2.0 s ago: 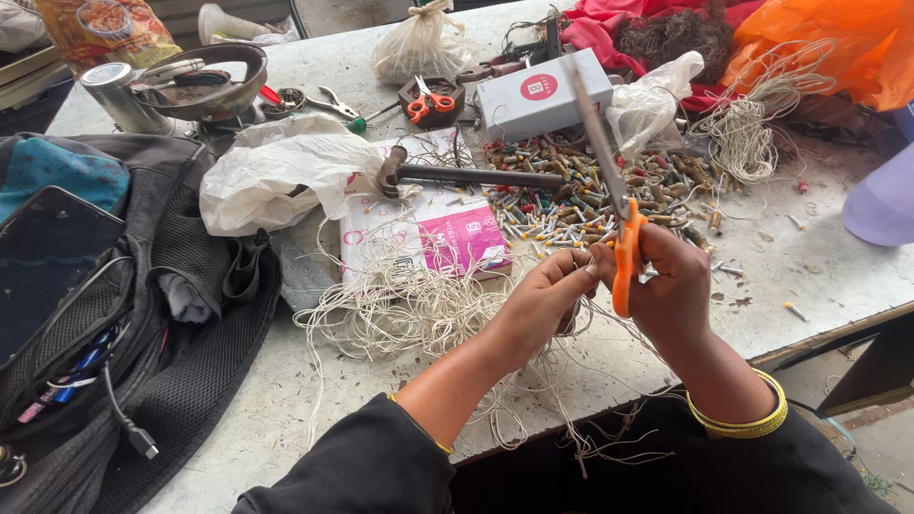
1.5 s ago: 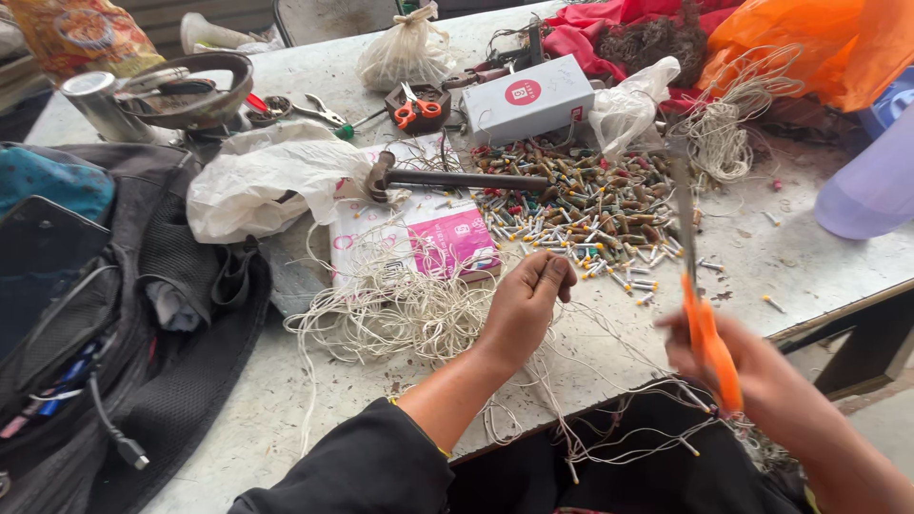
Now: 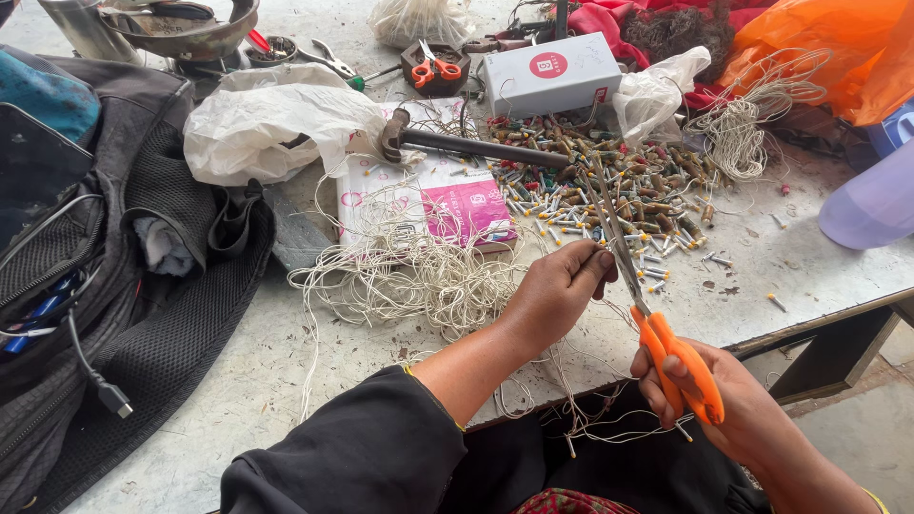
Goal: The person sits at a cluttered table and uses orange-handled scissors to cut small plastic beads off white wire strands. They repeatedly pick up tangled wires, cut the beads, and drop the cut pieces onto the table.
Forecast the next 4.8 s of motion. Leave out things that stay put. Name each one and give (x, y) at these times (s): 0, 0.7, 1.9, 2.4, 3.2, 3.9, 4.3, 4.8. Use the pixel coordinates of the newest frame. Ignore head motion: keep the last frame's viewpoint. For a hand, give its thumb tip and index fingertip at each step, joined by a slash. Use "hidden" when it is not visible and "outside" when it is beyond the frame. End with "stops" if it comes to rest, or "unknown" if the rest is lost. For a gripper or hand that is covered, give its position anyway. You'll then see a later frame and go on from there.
large orange-handled scissors: (646, 314) (773, 263) (750, 262) stops
bunch of white wires with beads: (600, 385) (657, 383) (699, 377) (819, 406) (651, 393) (641, 383) (644, 391) (636, 387)
left hand: (608, 257)/(611, 279) (592, 260)/(588, 284) (562, 244)/(562, 266) (446, 154)/(451, 177) (463, 196)/(419, 126) (441, 503)/(471, 475) (444, 475)/(447, 465) outside/(234, 471)
right hand: (666, 357)/(639, 370) (771, 300)/(808, 290) (784, 415)/(772, 399) (891, 422)/(880, 404) (684, 421)/(661, 425) (675, 412)/(657, 422) (674, 416)/(659, 435) (669, 413)/(656, 430)

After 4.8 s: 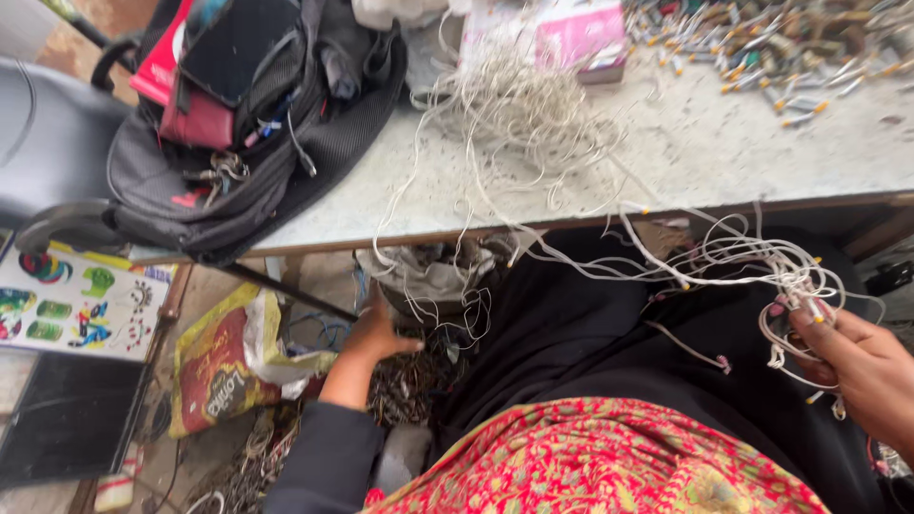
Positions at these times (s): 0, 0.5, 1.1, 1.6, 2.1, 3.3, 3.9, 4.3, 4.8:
bunch of white wires with beads: (764, 278) (748, 285) (747, 293) (743, 297) (745, 295) (752, 299) outside (851, 128) (587, 147)
left hand: (425, 348)/(379, 278) (459, 314)/(453, 312) outside (493, 290)/(528, 270) (511, 289)/(542, 274) (599, 252)/(622, 231) (626, 227)/(629, 208) outside outside
right hand: (801, 312)/(779, 331) (785, 324)/(758, 334) (770, 325)/(755, 342) (772, 332)/(751, 347) (757, 334)/(741, 345) (761, 336)/(741, 343) outside outside/(888, 21) (623, 123)/(627, 92)

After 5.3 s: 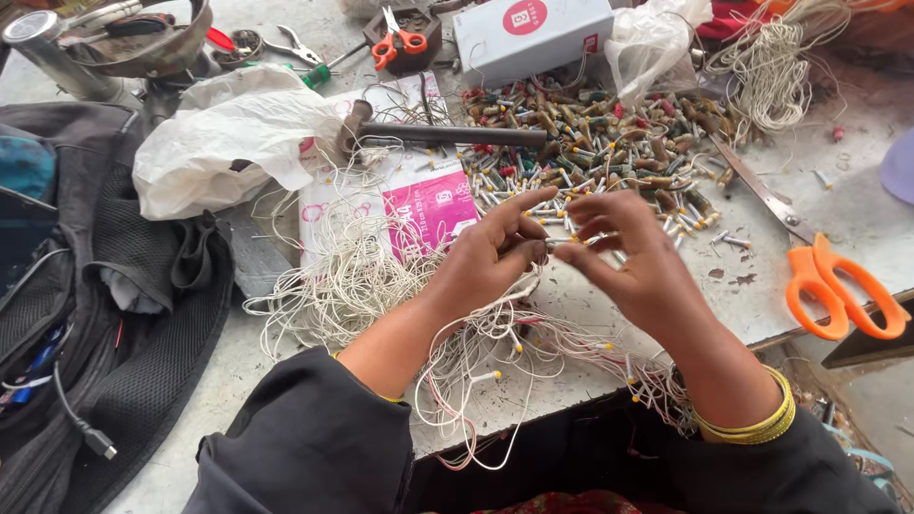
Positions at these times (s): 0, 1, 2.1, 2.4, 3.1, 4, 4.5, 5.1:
large orange-handled scissors: (804, 238) (804, 238) (826, 235) (695, 380) (632, 353) (617, 291) (615, 288) (611, 285)
bunch of white wires with beads: (550, 343) (570, 343) (582, 339) (571, 335) (562, 338) stops
left hand: (537, 249)/(548, 193) (547, 238)/(548, 234) (539, 221)/(540, 213) (533, 212)/(527, 210) (531, 214)/(532, 204) (554, 232)/(554, 219) (550, 226)/(546, 213) (553, 230)/(557, 218)
right hand: (560, 256)/(570, 221) (606, 246)/(610, 214) (854, 283)/(836, 273) (782, 443)/(693, 415) (680, 387)/(637, 418) (653, 310)/(619, 348) (645, 304)/(623, 345) (645, 301)/(615, 342)

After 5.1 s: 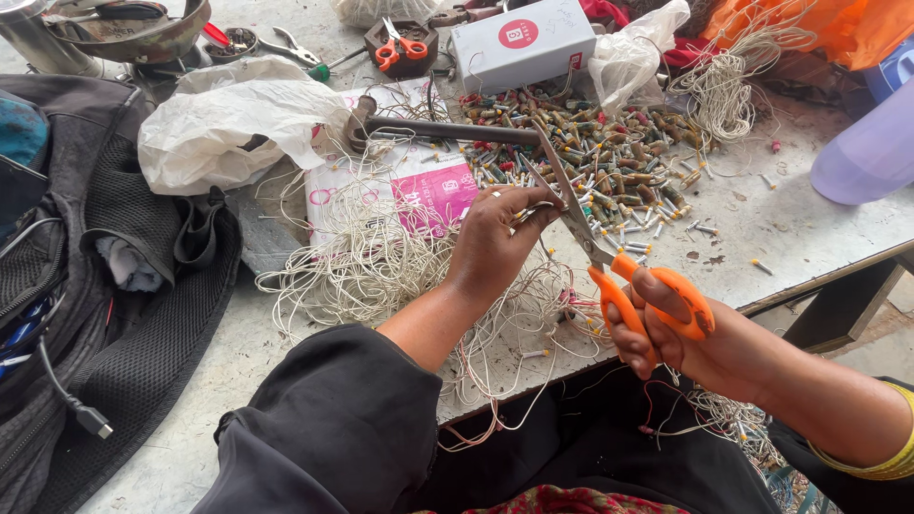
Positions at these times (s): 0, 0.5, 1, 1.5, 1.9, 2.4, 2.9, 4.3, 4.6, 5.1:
large orange-handled scissors: (607, 261) (598, 268) (593, 327) (579, 254) (583, 186) (709, 291) (645, 334) (638, 304) (676, 213) (553, 210)
bunch of white wires with beads: (563, 307) (559, 307) (543, 309) (536, 303) (568, 310) (587, 327) (590, 319) (598, 314) (604, 322) (580, 313)
left hand: (556, 213)/(559, 203) (543, 196)/(541, 186) (517, 182)/(514, 177) (516, 215)/(549, 200) (571, 234)/(572, 221) (552, 212)/(553, 210) (567, 222)/(565, 217) (565, 216)/(566, 215) (546, 222)/(553, 222) (509, 212)/(520, 211)
right hand: (642, 268)/(610, 311) (626, 293)/(609, 316) (587, 395)/(592, 347) (578, 298)/(594, 275) (599, 231)/(615, 200) (731, 376)/(685, 328) (695, 366)/(650, 381) (655, 346)/(637, 339) (652, 280)/(653, 239) (553, 269)/(575, 245)

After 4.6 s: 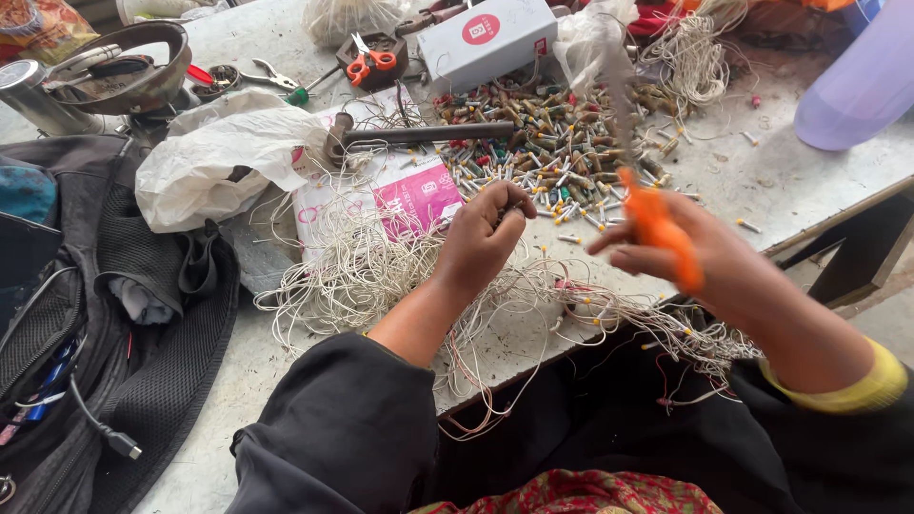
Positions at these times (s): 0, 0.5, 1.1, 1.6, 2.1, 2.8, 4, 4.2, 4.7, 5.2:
large orange-handled scissors: (638, 193) (527, 204) (601, 105) (659, 246) (619, 274) (617, 247) (658, 238) (677, 234) (662, 250) (698, 224)
bunch of white wires with beads: (586, 307) (564, 301) (573, 281) (575, 281) (577, 289) (581, 287) (597, 277) (583, 263) (589, 268) (610, 263)
left hand: (518, 218)/(525, 216) (482, 212)/(491, 210) (548, 216)/(559, 214) (531, 202)/(533, 226) (536, 208)/(536, 228) (541, 207)/(537, 227) (533, 266)/(541, 167) (511, 215)/(510, 203) (502, 199)/(485, 160) (491, 321)/(455, 313)
right hand: (622, 261)/(622, 221) (534, 262)/(553, 235) (548, 166)/(579, 146) (674, 288)/(661, 292) (637, 302)/(639, 319) (633, 284)/(629, 289) (631, 288)/(662, 260) (633, 285)/(670, 252) (636, 288)/(663, 268) (646, 265)/(676, 258)

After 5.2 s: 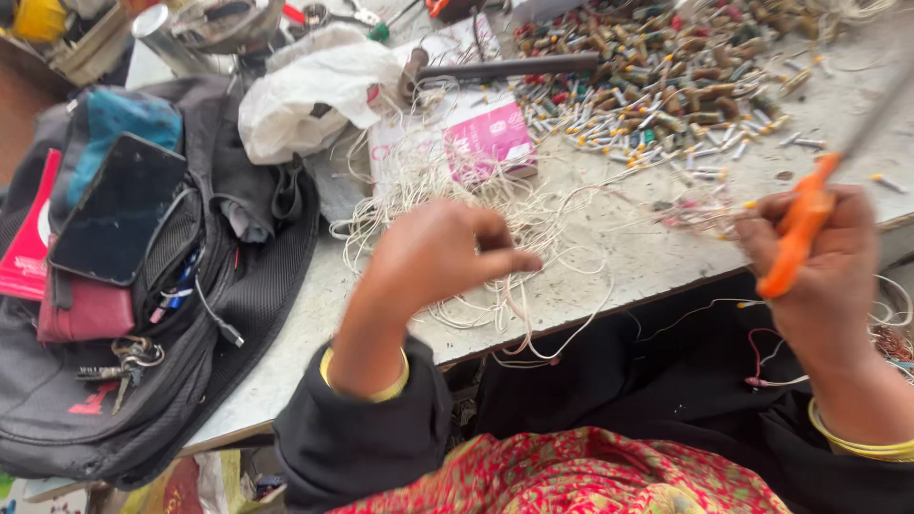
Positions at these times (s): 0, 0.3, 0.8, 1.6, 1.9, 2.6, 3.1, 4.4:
large orange-handled scissors: (824, 174) (798, 177) outside (890, 374) (889, 322) outside outside (834, 297)
bunch of white wires with beads: (693, 217) (687, 221) (844, 289) (766, 403) (769, 408) (833, 353) (804, 371) (756, 384)
left hand: (530, 272)/(497, 259) (508, 266)/(507, 248) (628, 198)/(671, 191) (783, 501)/(816, 481) (753, 503)/(756, 423) (505, 229)/(510, 183) (800, 421)/(771, 366) (744, 423)/(751, 370)
right hand: (740, 223)/(784, 217) (736, 227)/(778, 210) (911, 264)/outside (855, 473)/(847, 409) (844, 410)/(850, 355) outside (912, 364)/outside (801, 385)/(793, 327)

